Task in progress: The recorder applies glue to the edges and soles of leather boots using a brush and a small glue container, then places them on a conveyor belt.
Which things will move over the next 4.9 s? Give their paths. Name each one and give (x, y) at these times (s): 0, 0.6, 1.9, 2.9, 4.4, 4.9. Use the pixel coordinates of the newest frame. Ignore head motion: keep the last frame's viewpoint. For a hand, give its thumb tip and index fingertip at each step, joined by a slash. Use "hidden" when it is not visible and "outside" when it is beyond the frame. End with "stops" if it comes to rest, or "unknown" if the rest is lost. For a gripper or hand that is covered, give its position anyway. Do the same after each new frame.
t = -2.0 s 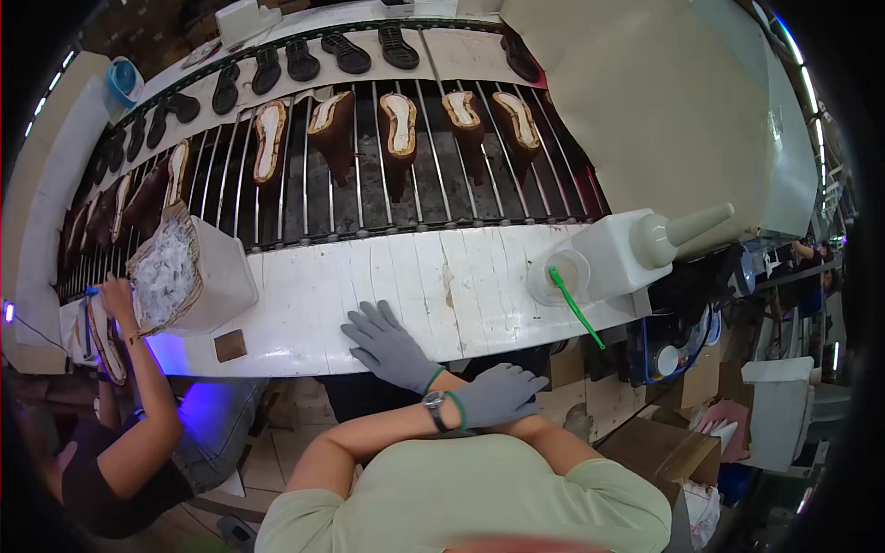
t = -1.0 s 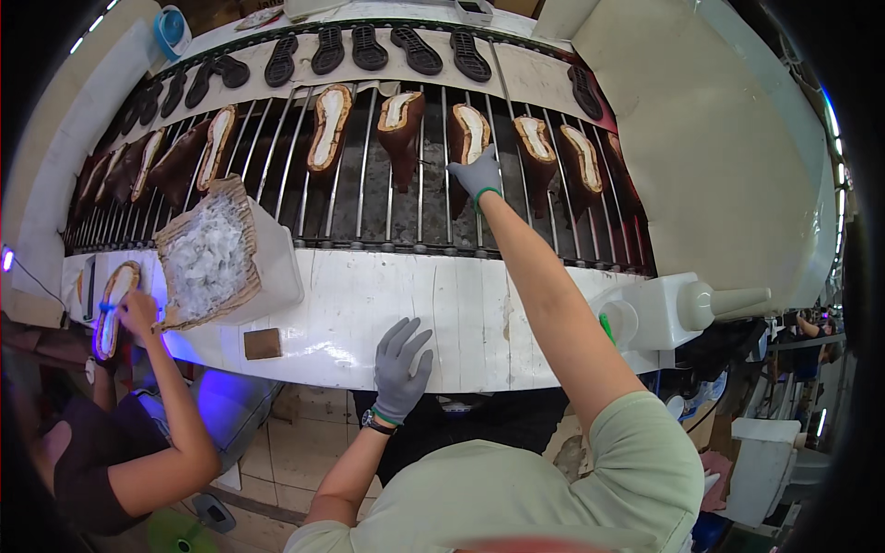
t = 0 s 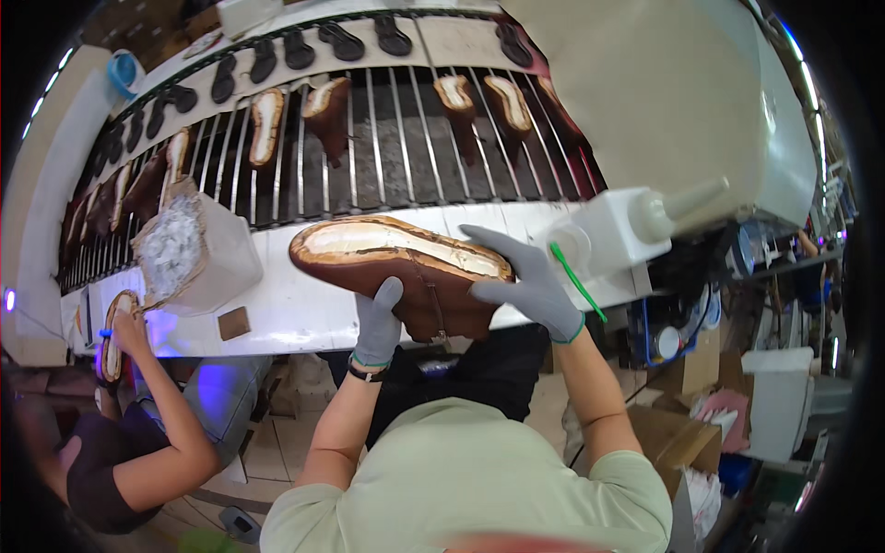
brown leather boot: (408, 270) (390, 318) (434, 332) stops
green glue brush: (577, 282) (564, 265) (565, 252) (476, 311) (477, 313) (468, 373)
left hand: (390, 279)/(380, 248) (422, 330)/(393, 302) (401, 311)/(434, 305) (468, 344)/(423, 316) (464, 333)/(427, 314) (461, 332)/(424, 309)
right hand: (474, 286)/(469, 233) (570, 284)/(576, 278) (569, 274)/(556, 261) (498, 328)/(494, 313) (500, 327)/(496, 321) (501, 369)/(490, 352)

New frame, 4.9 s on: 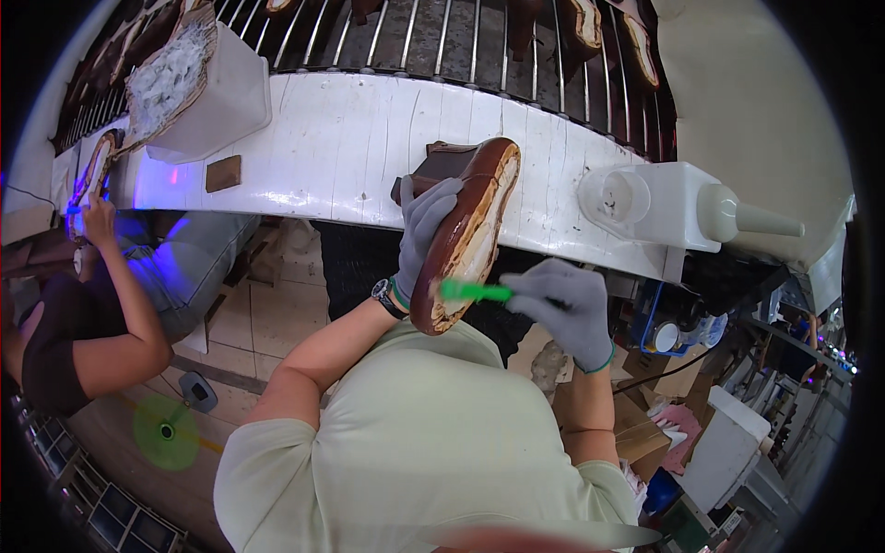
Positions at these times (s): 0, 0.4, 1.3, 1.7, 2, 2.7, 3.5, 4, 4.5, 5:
brown leather boot: (463, 232) (465, 232) (467, 235) (476, 229) (494, 206) (503, 187) (459, 234) (474, 251) (482, 255) (484, 252)
green glue brush: (480, 292) (493, 264) (509, 241) (512, 251) (532, 204) (534, 203) (612, 216) (594, 213) (525, 263) (519, 200)
left hand: (484, 240)/(453, 199) (485, 235)/(459, 189) (486, 265)/(484, 194) (484, 292)/(504, 196) (466, 272)/(514, 204) (460, 232)/(498, 190) (435, 180)/(488, 206) (459, 197)/(477, 211) (471, 200)/(483, 215) (475, 202)/(485, 210)
right hand: (518, 299)/(513, 276) (523, 286)/(519, 259) (539, 274)/(540, 250) (543, 278)/(550, 247) (576, 227)/(584, 201) (594, 228)/(593, 206) (616, 237)/(624, 229) (597, 246)/(586, 234) (552, 285)/(549, 262) (547, 223)/(544, 210)

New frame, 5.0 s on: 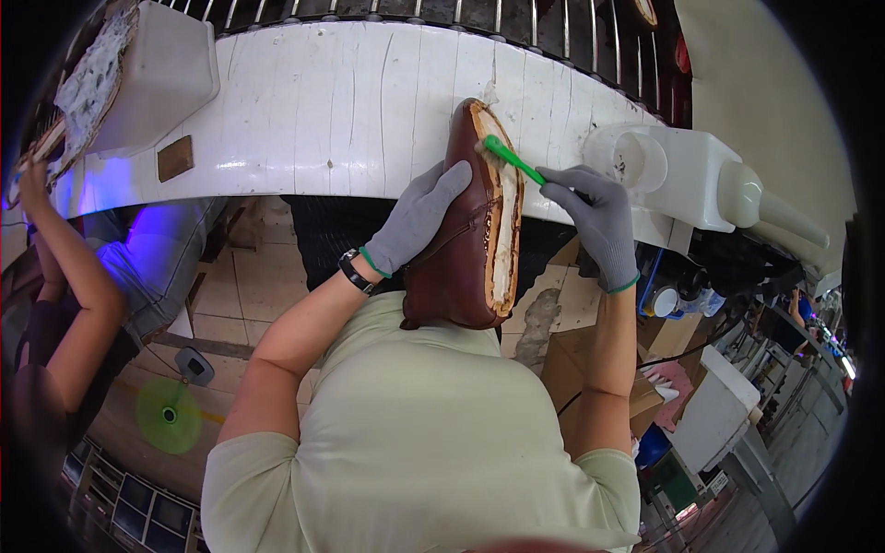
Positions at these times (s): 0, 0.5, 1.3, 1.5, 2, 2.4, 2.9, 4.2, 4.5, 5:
brown leather boot: (473, 221) (473, 221) (471, 222) (469, 220) (469, 219) (473, 207) (477, 245) (471, 207) (458, 185) (465, 225)
green glue brush: (514, 160) (502, 115) (517, 274) (516, 282) (524, 298) (529, 281) (535, 301) (541, 178) (526, 209) (525, 265)
left hand: (462, 165)/(474, 171) (464, 167)/(475, 170) (461, 165)/(473, 174) (460, 165)/(471, 176) (465, 159)/(479, 177) (477, 142)/(488, 163) (515, 183)/(538, 201) (497, 153)/(525, 141) (476, 110)/(497, 120) (495, 167)/(525, 171)
right hand: (548, 189)/(544, 173) (535, 139)/(533, 129) (553, 278)/(543, 257) (550, 278)/(541, 256) (558, 302)/(548, 278) (568, 289)/(557, 263) (574, 296)/(558, 268) (595, 217)/(586, 184) (580, 235)/(570, 202) (581, 265)/(563, 235)

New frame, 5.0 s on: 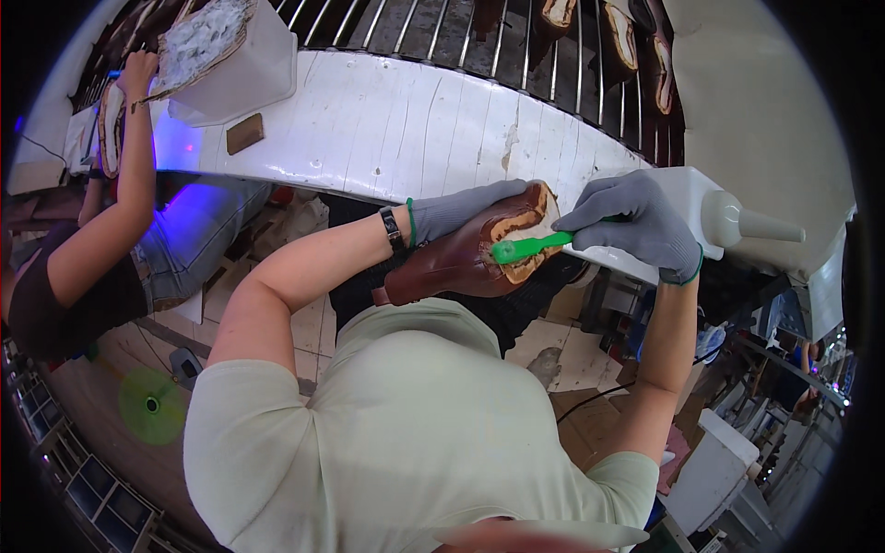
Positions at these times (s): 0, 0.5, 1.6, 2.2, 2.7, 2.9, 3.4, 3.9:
brown leather boot: (481, 249) (479, 269) (417, 152) (371, 27) outside outside stops
brown leather boot: (555, 22) (555, 22) (555, 22) (555, 22) (555, 22) (555, 22) (530, 12) (532, 4)
green glue brush: (532, 246) (534, 257) (538, 167) (551, 172) (550, 177) (545, 183) (536, 198) (534, 170)
left hand: (512, 190)/(536, 199) (540, 304)/(558, 262) (399, 221)/(408, 132) (366, 50)/(375, 34) outside outside outside outside
right hand: (577, 248)/(562, 222) (576, 254)/(560, 230) (539, 191)/(523, 182) (550, 189)/(533, 177) (548, 195)/(529, 183) (544, 200)/(523, 190) (533, 211)/(515, 203) (529, 199)/(522, 180)

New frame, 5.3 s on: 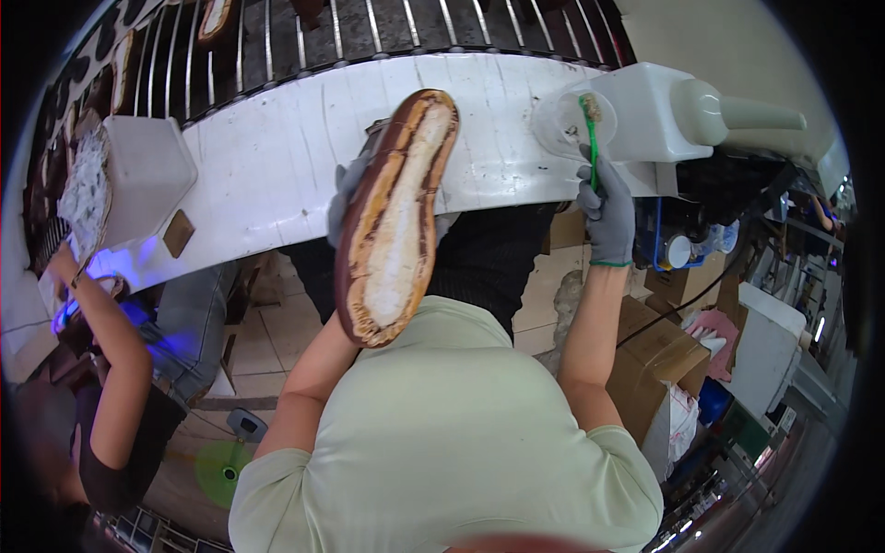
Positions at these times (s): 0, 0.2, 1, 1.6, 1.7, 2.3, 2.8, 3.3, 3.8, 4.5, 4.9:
brown leather boot: (396, 217) (414, 216) (432, 219) (434, 219) (433, 219) (429, 221) (426, 216) (438, 226) (442, 154) (451, 126) (409, 114)
green glue brush: (592, 141) (576, 132) (472, 182) (485, 137) (480, 166) (473, 185) (445, 274) (449, 290) (455, 131) (461, 88) (601, 126)
left hand: (331, 198)/(388, 163) (348, 192)/(408, 160) (443, 211)/(402, 198) (438, 212)/(410, 195) (436, 212)/(409, 197) (455, 219)/(392, 200) (447, 214)/(396, 180) (457, 248)/(443, 172) (423, 230)/(452, 154) (412, 181)/(462, 119) (383, 122)/(399, 103)
right hand: (599, 159)/(580, 148) (576, 163)/(554, 153) (502, 211)/(498, 186) (513, 168)/(512, 152) (512, 188)/(506, 170) (505, 209)/(496, 193) (488, 283)/(472, 253) (490, 290)/(477, 259) (528, 144)/(517, 109) (547, 109)/(528, 76) (612, 152)/(617, 140)

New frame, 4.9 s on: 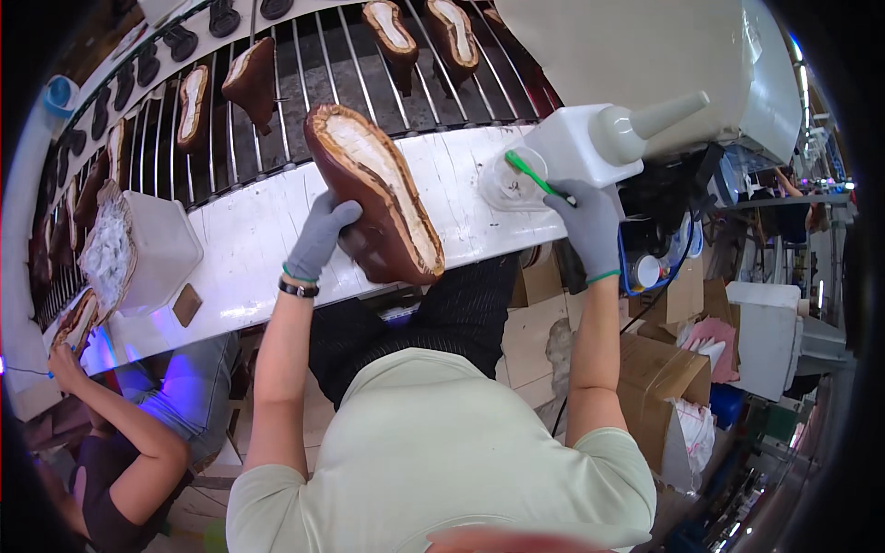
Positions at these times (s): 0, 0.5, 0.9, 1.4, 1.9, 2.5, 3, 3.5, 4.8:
brown leather boot: (376, 196) (396, 282) (405, 283) (410, 282) (414, 281) (411, 279) (413, 280) (413, 283) (411, 275)
green glue brush: (534, 176) (521, 187) (519, 187) (447, 280) (421, 229) (392, 189) (415, 217) (444, 259) (472, 306)
left hand: (355, 204)/(368, 187) (354, 247)/(394, 246) (366, 249)/(396, 248) (372, 246)/(402, 250) (378, 249)/(405, 254) (382, 247)/(406, 252) (382, 249)/(407, 254) (380, 250)/(405, 257) (379, 224)/(407, 239)
right hand: (547, 196)/(550, 184) (539, 208)/(537, 203) (523, 210)/(507, 205) (477, 281)/(465, 264) (451, 233)/(444, 222) (420, 194)/(423, 188) (445, 214)/(436, 209) (471, 253)/(459, 246) (503, 296)/(485, 281)

